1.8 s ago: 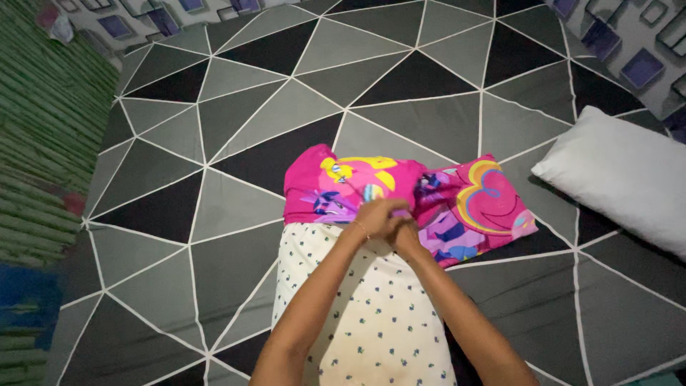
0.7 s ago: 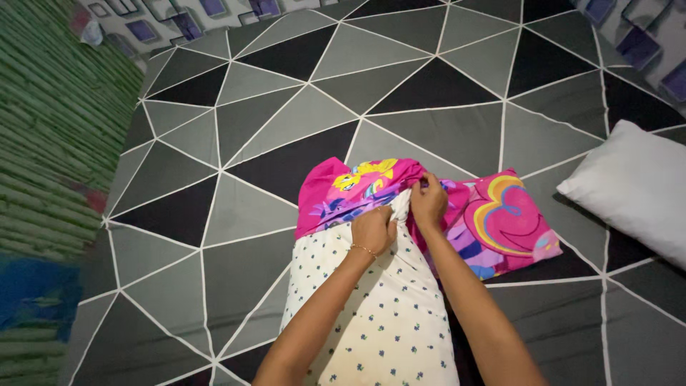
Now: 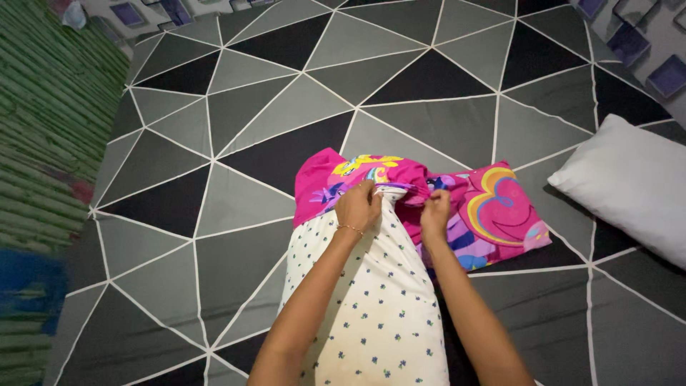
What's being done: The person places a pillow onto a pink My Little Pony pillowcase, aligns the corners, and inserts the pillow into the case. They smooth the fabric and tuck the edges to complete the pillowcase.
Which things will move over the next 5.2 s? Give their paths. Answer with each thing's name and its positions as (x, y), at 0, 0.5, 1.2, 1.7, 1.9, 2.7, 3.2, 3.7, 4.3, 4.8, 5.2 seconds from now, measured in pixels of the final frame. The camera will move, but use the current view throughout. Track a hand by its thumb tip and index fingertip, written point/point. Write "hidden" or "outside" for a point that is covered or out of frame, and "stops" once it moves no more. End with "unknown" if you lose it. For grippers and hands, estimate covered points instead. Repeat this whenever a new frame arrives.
white pillow with small blue print: (364, 284) (364, 300) (359, 326) (354, 332) (352, 334) (364, 325) (368, 329) (360, 334) (355, 334) (358, 331) (355, 326)
pink My Little Pony pillowcase: (360, 179) (364, 189) (360, 210) (360, 216) (361, 216) (362, 215) (362, 214) (360, 223) (355, 220) (354, 215) (352, 206)
left hand: (381, 194)/(374, 193) (400, 218)/(392, 216) (308, 235)/(307, 221) (304, 260)/(317, 244) (305, 275)/(310, 272) (308, 222)/(296, 218) (301, 218)/(294, 217) (296, 248)/(292, 249) (288, 248)/(286, 249) (289, 246)/(289, 244) (289, 253)/(282, 244)
right hand: (426, 201)/(430, 196) (433, 204)/(433, 197) (407, 267)/(410, 260) (423, 258)/(418, 242) (424, 272)/(419, 266) (425, 216)/(440, 215) (429, 226)/(435, 227) (429, 227)/(437, 229) (431, 254)/(437, 254) (433, 238)/(436, 232) (407, 257)/(424, 245)

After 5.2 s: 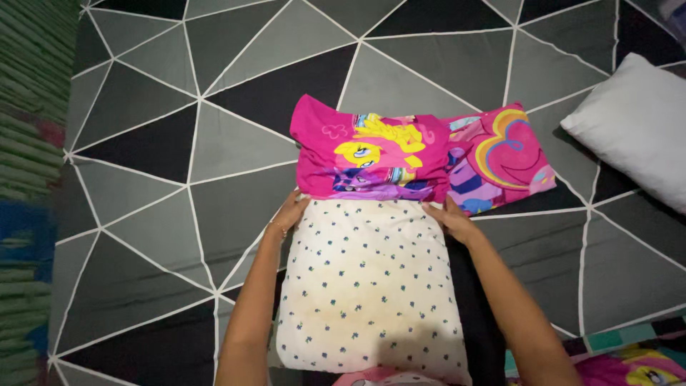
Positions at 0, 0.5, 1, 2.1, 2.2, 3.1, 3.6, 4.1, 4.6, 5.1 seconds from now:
white pillow with small blue print: (371, 268) (396, 236) (461, 179) (468, 193) (461, 191) (449, 187) (445, 186) (454, 202) (463, 194) (467, 197)
pink My Little Pony pillowcase: (372, 155) (380, 108) (413, 35) (350, 133) (335, 151) (342, 162) (336, 171) (352, 170) (360, 181) (364, 176)
left hand: (309, 199)/(301, 192) (323, 189)/(317, 173) (379, 118)/(371, 97) (346, 167)/(377, 161) (342, 186)/(368, 179) (347, 216)/(345, 218) (359, 212)/(344, 195) (397, 214)/(391, 208) (424, 238)/(405, 220) (421, 234)/(404, 233)
right hand: (425, 205)/(440, 197) (417, 150)/(424, 122) (444, 75)/(444, 37) (384, 180)/(369, 166) (382, 203)/(367, 177) (395, 179)/(396, 151) (410, 195)/(406, 191) (463, 196)/(455, 184) (457, 159)/(453, 152) (446, 131)/(450, 138)

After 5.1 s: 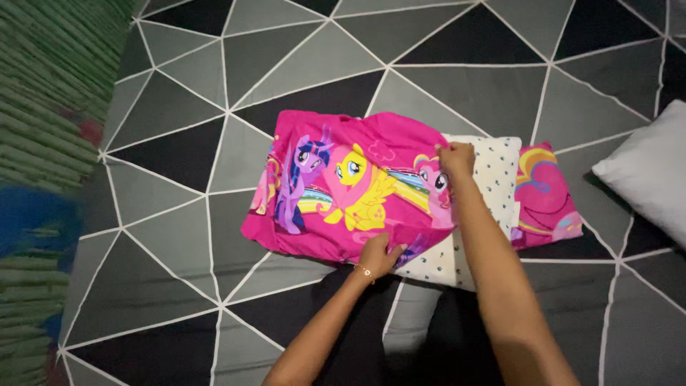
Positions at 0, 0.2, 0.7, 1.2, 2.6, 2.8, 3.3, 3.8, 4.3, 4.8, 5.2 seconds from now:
white pillow with small blue print: (456, 214) (458, 220) (457, 236) (456, 242) (448, 238) (446, 238) (444, 239) (452, 240) (461, 228) (461, 216) (471, 194)
pink My Little Pony pillowcase: (352, 188) (350, 187) (348, 192) (344, 196) (340, 198) (335, 200) (336, 197) (343, 197) (343, 203) (343, 206) (351, 210)
left hand: (406, 249)/(390, 247) (409, 264)/(408, 247) (410, 280)/(413, 264) (405, 287)/(408, 274) (367, 241)/(378, 250) (376, 239)/(381, 255) (379, 241)/(388, 247) (373, 238)/(388, 240) (378, 238)/(380, 253) (403, 263)/(403, 253) (383, 228)/(379, 222)
right hand: (436, 146)/(441, 153) (451, 147)/(458, 152) (463, 161)/(471, 169) (461, 169)/(471, 175) (420, 240)/(416, 237) (415, 244)/(399, 239) (398, 235)/(382, 231) (410, 233)/(394, 227) (425, 239)/(417, 231) (453, 219)/(443, 230) (449, 191)/(465, 199)

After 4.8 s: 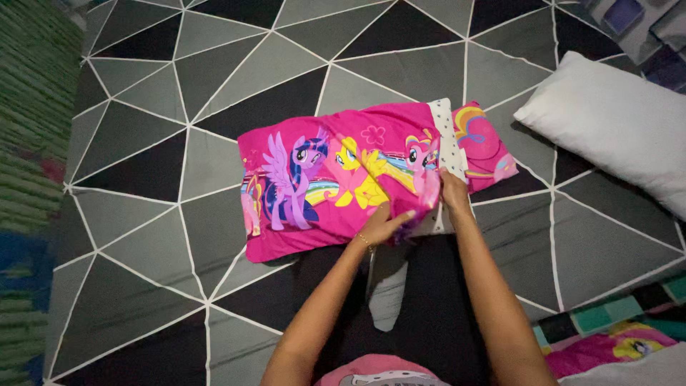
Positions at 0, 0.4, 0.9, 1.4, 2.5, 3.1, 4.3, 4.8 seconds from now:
white pillow with small blue print: (450, 161) (454, 141) (450, 177) (458, 191) (443, 214) (453, 216) (445, 180) (442, 175)
pink My Little Pony pillowcase: (341, 177) (349, 180) (347, 185) (348, 193) (333, 201) (349, 174) (347, 169) (343, 183)
left hand: (408, 212)/(405, 206) (383, 187)/(377, 184) (364, 167)/(362, 160) (398, 122)/(397, 114) (409, 131)/(404, 119) (436, 212)/(427, 183) (382, 187)/(384, 185) (360, 208)/(351, 193)
right hand: (443, 169)/(435, 182) (434, 144)/(449, 150) (431, 121)/(443, 122) (437, 109)/(440, 117) (426, 170)/(441, 176) (448, 182)/(456, 181) (412, 188)/(401, 181) (416, 199)/(437, 188)

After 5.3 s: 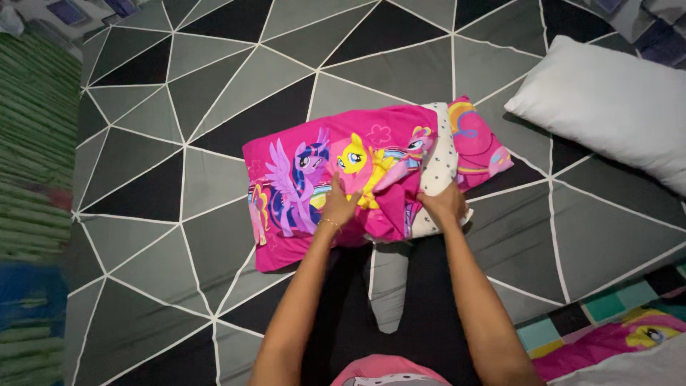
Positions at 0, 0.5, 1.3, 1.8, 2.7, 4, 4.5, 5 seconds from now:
white pillow with small blue print: (437, 172) (409, 92) outside (321, 94) (298, 184) (291, 204) (291, 198) (312, 196)
pink My Little Pony pillowcase: (338, 180) (323, 144) (288, 52) (311, 158) (315, 142) (305, 147) (305, 147) (328, 124)
left hand: (360, 194)/(335, 172) (365, 119)/(365, 107) (287, 47)/(325, 15) (308, 134)/(334, 116) (333, 255)/(321, 265) (316, 250)/(308, 248) (304, 242)/(304, 213) (317, 264)/(329, 223)
right hand: (418, 198)/(447, 184) (400, 141)/(422, 122) (369, 49)/(363, 40) (372, 137)/(368, 133) (341, 189)/(333, 174) (337, 245)/(333, 224) (325, 187)/(321, 188) (319, 144)/(319, 140)

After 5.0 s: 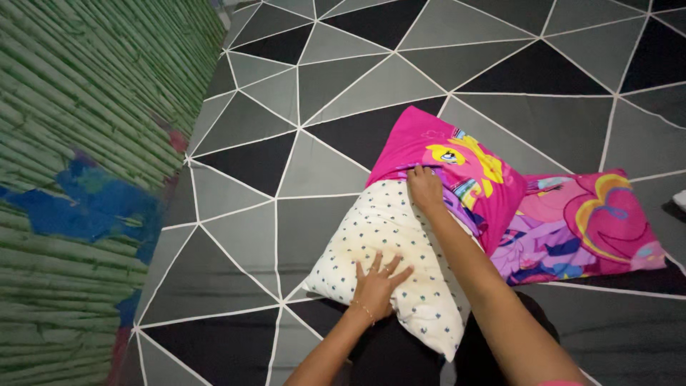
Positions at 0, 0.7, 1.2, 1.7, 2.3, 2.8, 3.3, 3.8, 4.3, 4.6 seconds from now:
white pillow with small blue print: (394, 231) (413, 221) (435, 214) (435, 236) (441, 254) (443, 250) (441, 251) (437, 252) (428, 245) (437, 252)
pink My Little Pony pillowcase: (450, 172) (480, 173) (446, 147) (448, 158) (451, 166) (448, 160) (443, 158) (437, 154) (427, 149) (436, 153)
left hand: (387, 305)/(413, 267) (457, 248)/(476, 240) (458, 260)/(468, 255) (387, 210)/(386, 197) (365, 199)/(361, 196) (358, 210)/(355, 208) (361, 212)/(360, 210) (360, 214)/(363, 212) (361, 214)/(355, 205) (358, 215)/(352, 210)
right hand: (411, 178)/(412, 175) (434, 172)/(430, 165) (436, 176)/(434, 173) (430, 201)/(430, 198) (390, 236)/(385, 227) (396, 219)/(394, 207) (379, 215)/(377, 196) (388, 209)/(385, 196) (495, 201)/(493, 185) (515, 233)/(514, 225)

